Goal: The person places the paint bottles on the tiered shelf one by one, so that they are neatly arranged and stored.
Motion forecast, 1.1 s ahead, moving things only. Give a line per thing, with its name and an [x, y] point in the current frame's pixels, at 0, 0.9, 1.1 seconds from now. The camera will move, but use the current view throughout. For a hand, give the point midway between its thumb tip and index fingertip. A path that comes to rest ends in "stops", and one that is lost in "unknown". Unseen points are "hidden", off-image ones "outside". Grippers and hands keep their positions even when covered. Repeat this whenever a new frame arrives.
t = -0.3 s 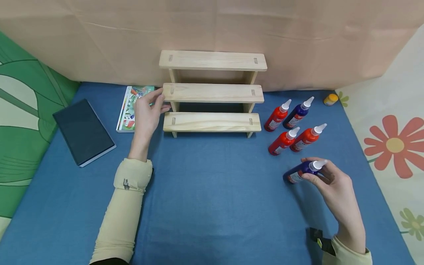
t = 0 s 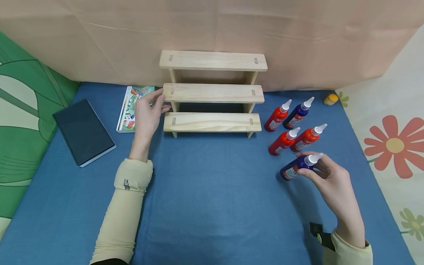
dark blue paint bottle: [297, 167] [275, 134] [272, 127]
right hand: [295, 160] [276, 126] [271, 119]

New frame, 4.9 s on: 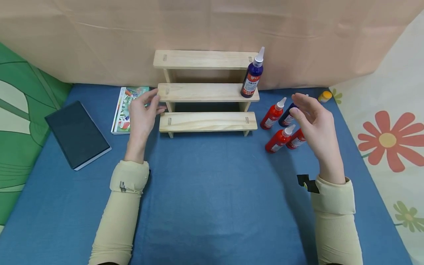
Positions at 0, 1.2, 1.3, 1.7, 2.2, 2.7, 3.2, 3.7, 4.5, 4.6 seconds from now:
red paint bottle: [278, 140] [278, 140] [279, 140] [279, 139] [279, 139] [279, 139] [277, 137] [272, 131] [265, 122] [263, 121]
right hand: [289, 100] [284, 133] [283, 133] [280, 133] [279, 135] [279, 135] [277, 132] [272, 125] [265, 116] [263, 115]

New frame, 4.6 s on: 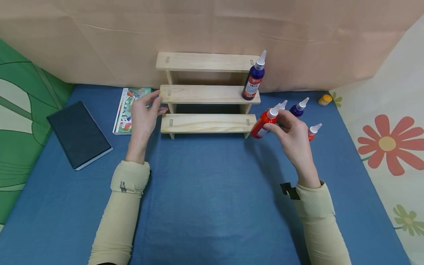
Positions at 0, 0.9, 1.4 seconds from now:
red paint bottle: [264, 123] [243, 107] [232, 90]
right hand: [264, 117] [243, 100] [231, 81]

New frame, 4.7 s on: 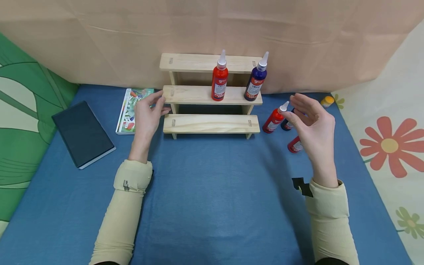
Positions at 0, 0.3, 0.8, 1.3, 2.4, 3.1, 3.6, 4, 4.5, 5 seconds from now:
orange-red paint bottle: [296, 145] [296, 145] [296, 145] [296, 145] [304, 140] [304, 140] [303, 140] [301, 138] [295, 134] [287, 131]
right hand: [287, 103] [298, 108] [314, 112] [319, 120] [307, 132] [305, 134] [305, 134] [303, 131] [297, 127] [288, 124]

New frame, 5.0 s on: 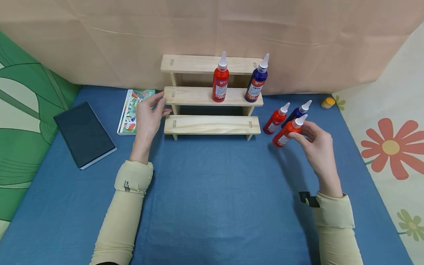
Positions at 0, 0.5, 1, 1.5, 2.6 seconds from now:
orange-red paint bottle: [288, 132] [279, 131] [264, 126] [251, 123] [221, 106]
right hand: [289, 126] [279, 125] [264, 120] [252, 116] [221, 98]

